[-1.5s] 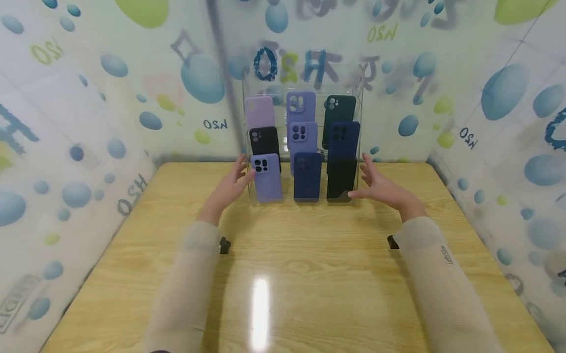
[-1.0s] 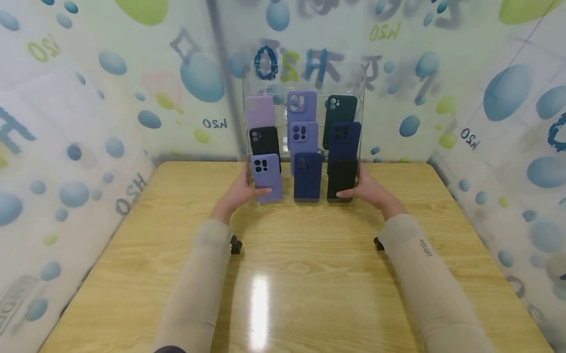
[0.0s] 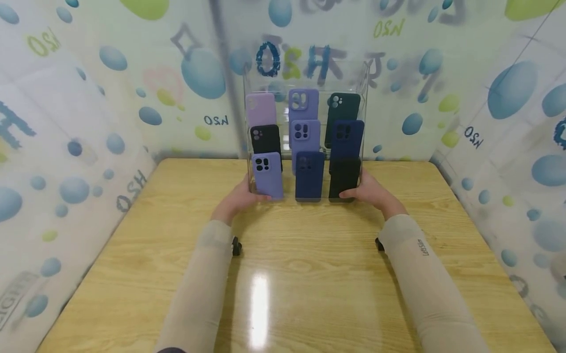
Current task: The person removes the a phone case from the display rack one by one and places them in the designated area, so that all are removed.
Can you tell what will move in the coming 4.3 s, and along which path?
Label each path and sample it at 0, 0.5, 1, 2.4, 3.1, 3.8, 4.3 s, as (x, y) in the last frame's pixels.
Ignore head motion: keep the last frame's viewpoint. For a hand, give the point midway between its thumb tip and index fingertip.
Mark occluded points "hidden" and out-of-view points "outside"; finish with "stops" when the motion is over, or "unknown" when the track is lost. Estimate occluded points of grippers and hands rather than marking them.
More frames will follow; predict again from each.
black phone case: (344, 179) (344, 179) (344, 179) (344, 179) (344, 179) (341, 181) (329, 173)
right hand: (342, 177) (342, 176) (341, 176) (339, 175) (349, 155) (338, 167) (327, 155)

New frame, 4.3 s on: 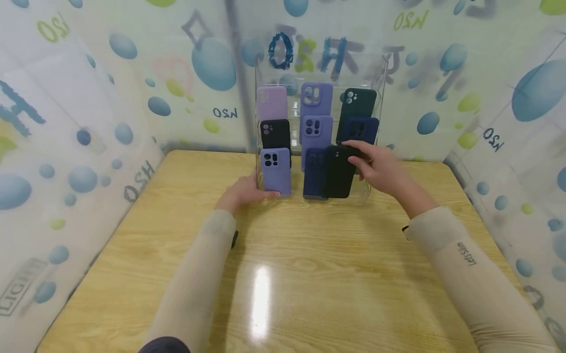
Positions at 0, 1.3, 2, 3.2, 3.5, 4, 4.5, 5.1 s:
black phone case: (341, 172) (280, 239) (276, 240) (264, 236) stops
right hand: (339, 153) (281, 219) (277, 232) (265, 230) (265, 232) (266, 225) (304, 155) (321, 164)

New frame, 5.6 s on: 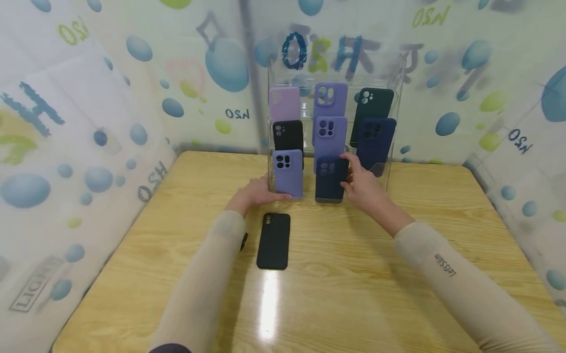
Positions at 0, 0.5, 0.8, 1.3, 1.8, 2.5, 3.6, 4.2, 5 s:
navy blue phone case: (331, 178) (331, 173) (331, 168) (317, 215) (314, 243) (308, 245) stops
right hand: (337, 169) (339, 164) (340, 159) (323, 198) (317, 224) (310, 226) stops

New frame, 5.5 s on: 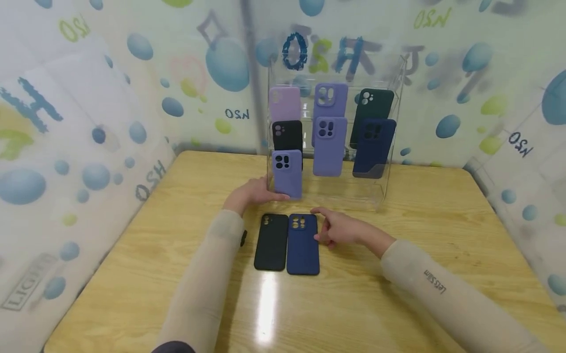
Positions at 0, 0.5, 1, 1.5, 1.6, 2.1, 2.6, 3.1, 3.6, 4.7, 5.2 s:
lavender phone case: (287, 174) (287, 174) (287, 174) (287, 174) (287, 174) (288, 175) (287, 176) (287, 179) (285, 180) (308, 171) (318, 190)
right hand: (307, 226) (306, 225) (305, 222) (298, 167) (296, 164) (293, 166) (293, 167) (292, 167) (290, 169) (317, 158) (327, 174)

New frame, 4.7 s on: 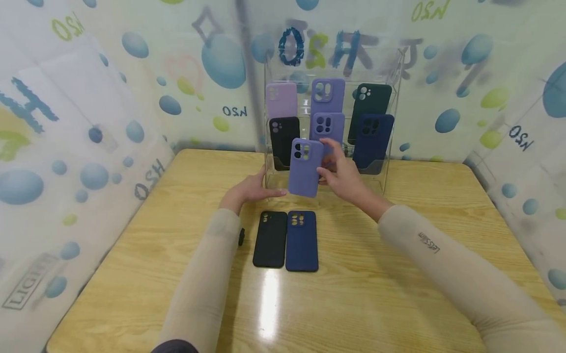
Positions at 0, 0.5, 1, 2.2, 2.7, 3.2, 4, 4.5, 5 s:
lavender phone case: (305, 168) (316, 187) (331, 209) (331, 240) stops
right hand: (314, 155) (325, 171) (337, 191) (337, 221) (336, 229) (337, 226) (354, 133) (365, 118) (374, 121)

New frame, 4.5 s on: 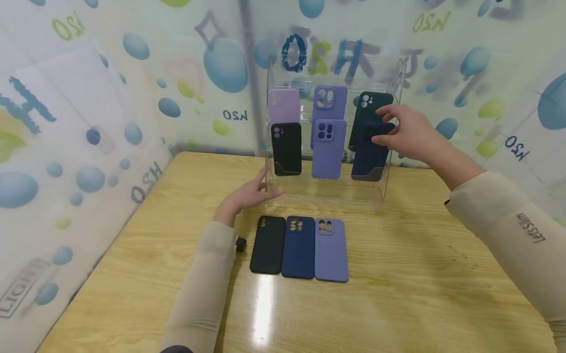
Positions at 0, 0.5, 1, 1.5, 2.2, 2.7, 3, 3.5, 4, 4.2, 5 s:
navy blue phone case: (372, 151) (372, 151) (372, 152) (369, 153) (370, 141) (378, 143) (376, 166) (371, 215) (369, 239) (367, 242) (364, 250)
right hand: (367, 125) (376, 128) (377, 131) (370, 135) (377, 124) (387, 123) (384, 145) (372, 194) (370, 217) (368, 220) (364, 227)

